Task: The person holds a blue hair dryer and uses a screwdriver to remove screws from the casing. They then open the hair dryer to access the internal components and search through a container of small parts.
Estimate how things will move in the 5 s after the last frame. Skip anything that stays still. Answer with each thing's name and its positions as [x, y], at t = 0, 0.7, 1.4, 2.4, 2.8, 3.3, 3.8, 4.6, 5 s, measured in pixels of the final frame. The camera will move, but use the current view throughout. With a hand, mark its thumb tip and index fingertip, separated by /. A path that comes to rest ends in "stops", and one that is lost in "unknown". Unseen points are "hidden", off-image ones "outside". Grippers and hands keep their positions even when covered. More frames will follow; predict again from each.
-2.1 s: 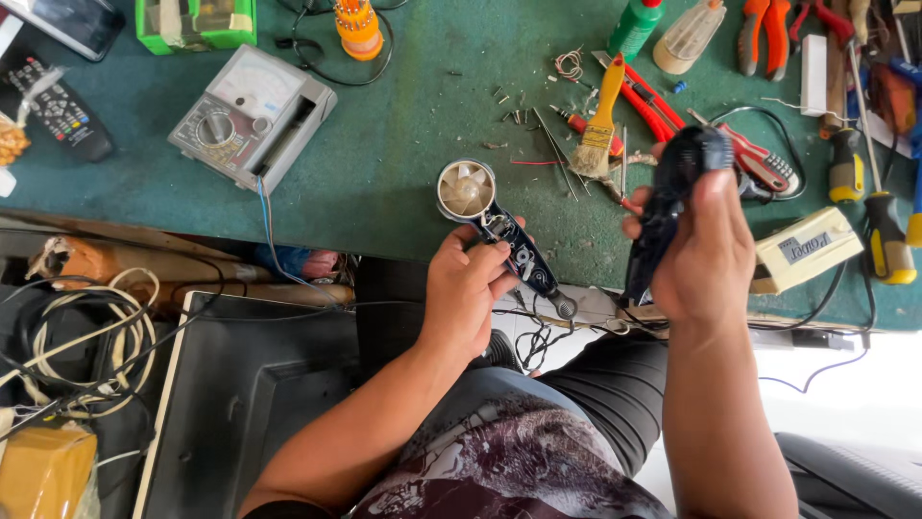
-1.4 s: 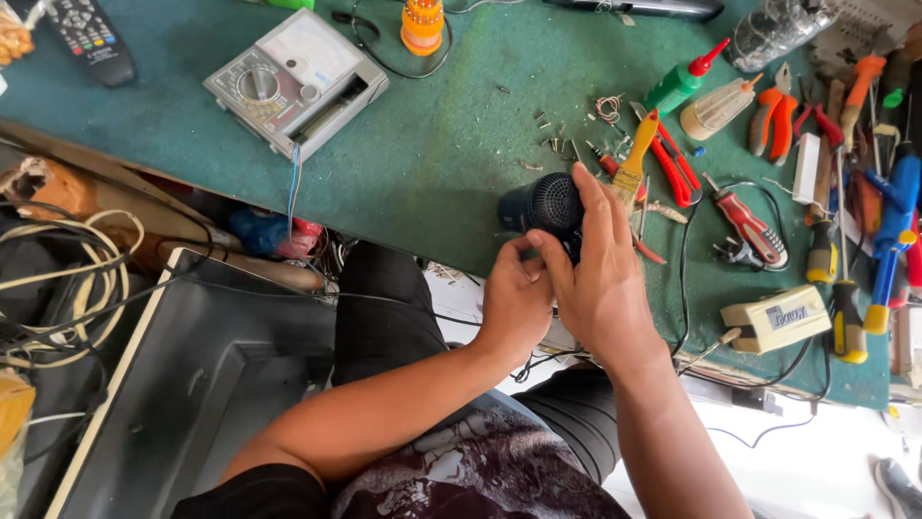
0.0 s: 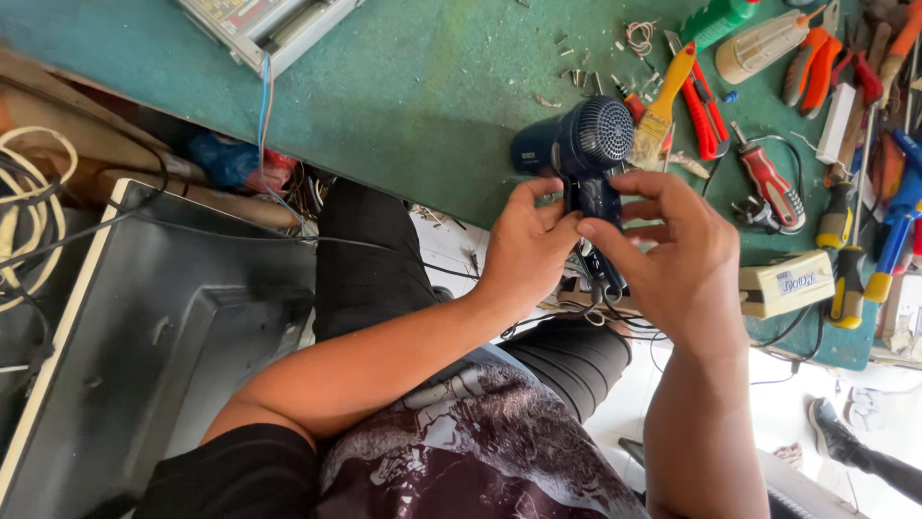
blue hair dryer body: [547, 151] [547, 148] [545, 132] [535, 118] [540, 121] [537, 125] [530, 135] [520, 139] [514, 140]
blue hair dryer rear cover with grille: [599, 159] [603, 155] [612, 140] [638, 133] [651, 121] [608, 109] [581, 126] [566, 124] [567, 123]
left hand: [581, 212]/[561, 190] [577, 207]/[576, 186] [575, 193]/[580, 168] [560, 176]/[561, 154] [562, 183]/[559, 161] [562, 188]/[560, 168] [557, 191]/[559, 177] [550, 196]/[541, 177] [536, 205]/[536, 176]
right hand: [585, 223]/[616, 188] [605, 205]/[621, 164] [610, 192]/[628, 158] [667, 168]/[656, 141] [681, 161]/[671, 134] [621, 166]/[634, 126] [587, 192]/[603, 150] [555, 186]/[598, 158] [555, 182]/[591, 162]

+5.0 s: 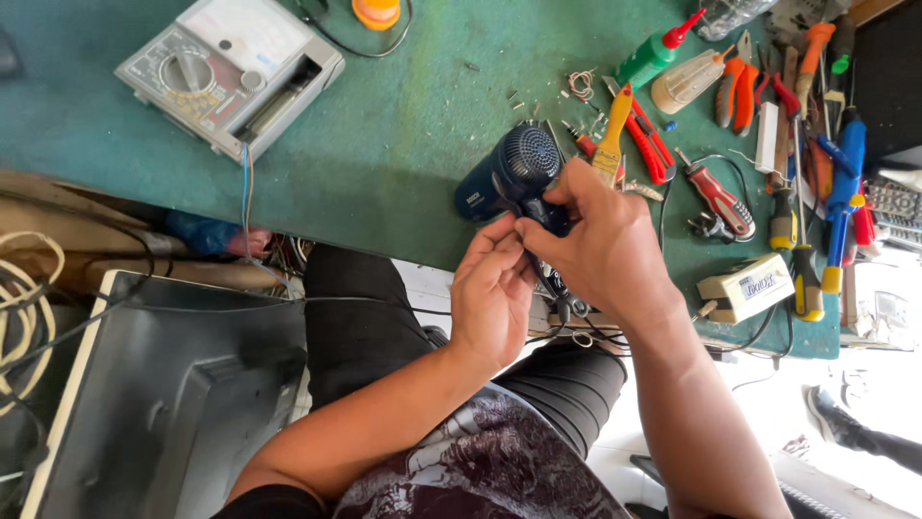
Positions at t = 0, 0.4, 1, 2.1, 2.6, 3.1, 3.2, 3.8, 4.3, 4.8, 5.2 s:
blue hair dryer body: [487, 193] [519, 193] [553, 183] [523, 188] [518, 188] [514, 214] [508, 215] [506, 231] [529, 251] [512, 228] [510, 234]
blue hair dryer rear cover with grille: [533, 176] [539, 181] [577, 165] [558, 175] [556, 177] [540, 194] [531, 192] [515, 212] [517, 234] [508, 272] [503, 276]
left hand: [514, 248]/[512, 221] [468, 245]/[459, 218] [564, 207]/[567, 117] [554, 215]/[558, 123] [556, 217]/[555, 124] [546, 161]/[539, 150] [535, 155]/[545, 145] [504, 186]/[530, 168] [510, 222]/[531, 183] [519, 312]/[551, 189] [511, 295]/[552, 213]
right hand: [529, 228]/[559, 208] [540, 236]/[558, 210] [564, 215]/[600, 190] [557, 231]/[569, 195] [554, 235]/[569, 200] [545, 248]/[562, 210] [537, 245]/[559, 210] [550, 245]/[537, 252] [544, 276]/[534, 254] [540, 288]/[545, 239] [537, 278]/[544, 241]

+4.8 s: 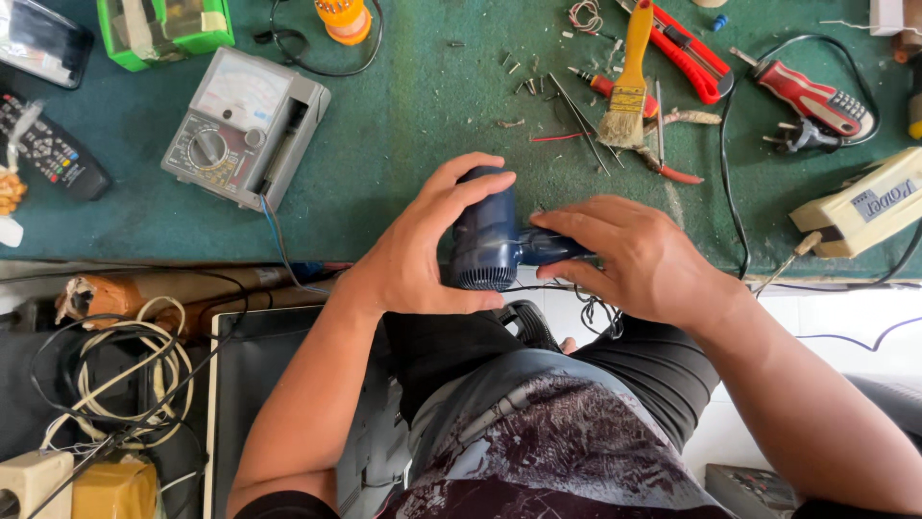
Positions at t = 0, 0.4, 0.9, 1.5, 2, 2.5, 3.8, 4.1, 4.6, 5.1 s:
blue hair dryer body: [487, 223] [498, 226] [500, 214] [501, 207] [521, 164] outside outside outside outside outside
blue hair dryer rear cover with grille: [493, 270] [499, 270] [503, 263] [502, 259] [526, 167] outside outside outside outside outside
left hand: [508, 310]/[511, 176] [514, 287]/[525, 197] [517, 282]/[525, 206] [514, 278]/[526, 214] [500, 211]/[492, 90] outside outside outside outside [591, 59]/[576, 14]
right hand: [537, 276]/[534, 223] [541, 263]/[542, 222] [530, 257]/[529, 217] [562, 259]/[559, 209] [561, 218]/[560, 175] [579, 68]/[567, 55] [553, 14]/[519, 27] [543, 17]/[527, 31] outside outside

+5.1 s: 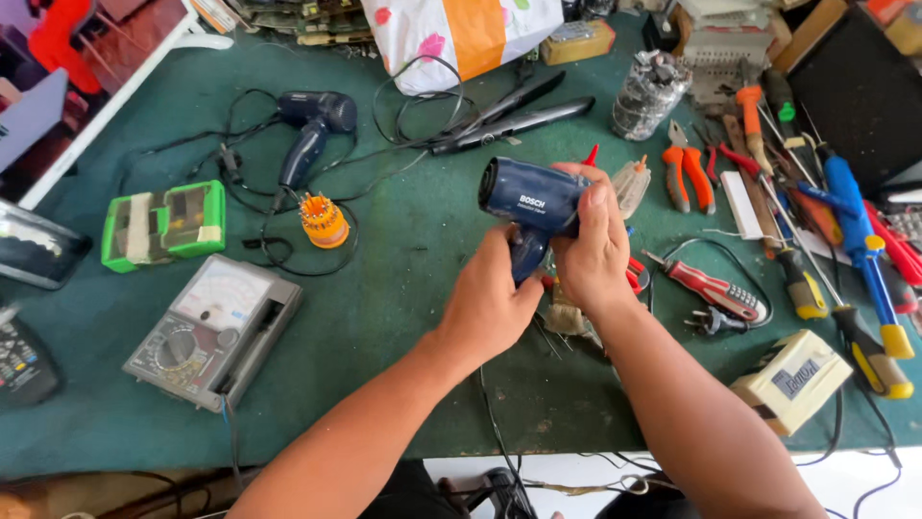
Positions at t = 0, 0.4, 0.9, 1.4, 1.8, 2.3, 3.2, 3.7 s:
blue hair dryer body: [530, 202] [514, 195] [344, 187] [404, 148] [424, 159] [421, 163] [426, 167] [442, 151]
blue hair dryer rear cover with grille: [579, 209] [563, 191] [379, 146] [442, 122] [430, 106] [434, 114] [431, 117] hidden
left hand: [532, 274]/[517, 239] [553, 252]/[537, 269] [424, 203]/[430, 244] [414, 182]/[481, 221] [422, 208]/[464, 164] [420, 192]/[464, 171] [419, 191]/[466, 196] [452, 197]/[457, 164]
right hand: [621, 197]/[575, 171] [586, 193]/[560, 175] [453, 301]/[456, 284] [463, 285]/[486, 270] [464, 275]/[471, 275] [462, 278]/[468, 276] [463, 279]/[464, 278] [469, 283]/[472, 259]

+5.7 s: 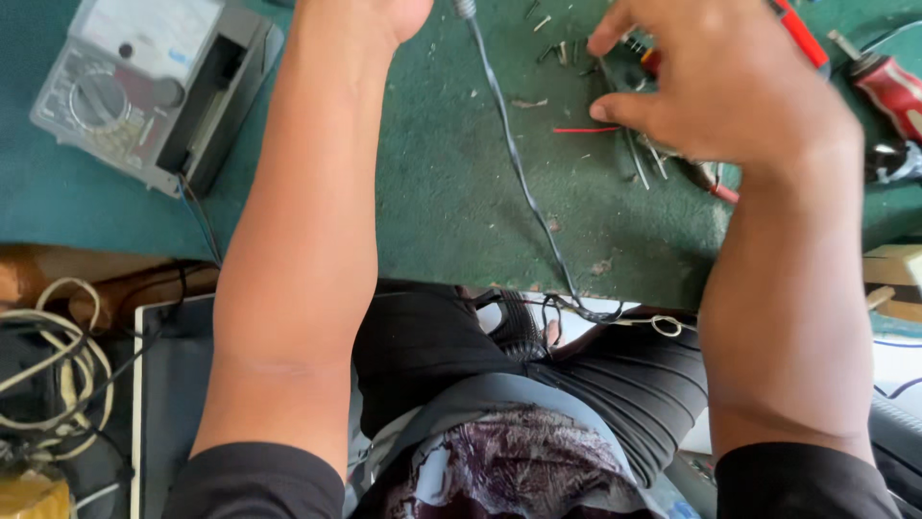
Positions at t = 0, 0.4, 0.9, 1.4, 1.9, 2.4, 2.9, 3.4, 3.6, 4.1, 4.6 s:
small metal screw: hidden hidden hidden hidden hidden outside outside outside outside [538, 34] [522, 36]
right hand: [604, 116]/[607, 52] [608, 31]/[607, 12] [565, 6]/outside [541, 22]/[541, 7] outside outside outside outside outside [548, 25]/[546, 19] [560, 20]/[553, 11]

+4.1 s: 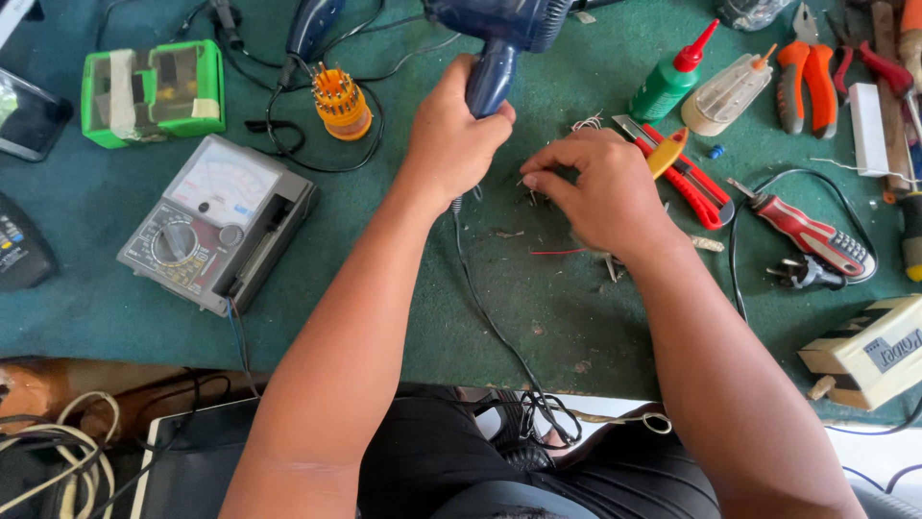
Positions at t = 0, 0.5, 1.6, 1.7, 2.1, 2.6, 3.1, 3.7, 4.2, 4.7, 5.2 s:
blue hair dryer body: [497, 32] [488, 34] outside outside [474, 11] [483, 22] [475, 6] [498, 13] [494, 33] [500, 26] [474, 20]
blue hair dryer rear cover with grille: [547, 22] [534, 16] outside outside outside outside [529, 8] [534, 5] [511, 6] outside outside
left hand: [506, 112]/[491, 91] [500, 103]/[487, 88] [518, 117]/[513, 45] [519, 117]/[511, 42] [529, 138]/[523, 58] [547, 127]/[535, 70] [554, 114]/[538, 86] [561, 106]/[550, 82] [539, 96]/[537, 88] [546, 73]/[534, 95] [544, 104]/[527, 95]
right hand: [527, 176]/[525, 172] [535, 172]/[530, 165] [509, 188]/[523, 184] [519, 176]/[529, 167] [555, 164]/[563, 150] [541, 159]/[549, 155] [536, 160]/[553, 158] [555, 168]/[562, 157] [541, 177]/[558, 161] outside outside

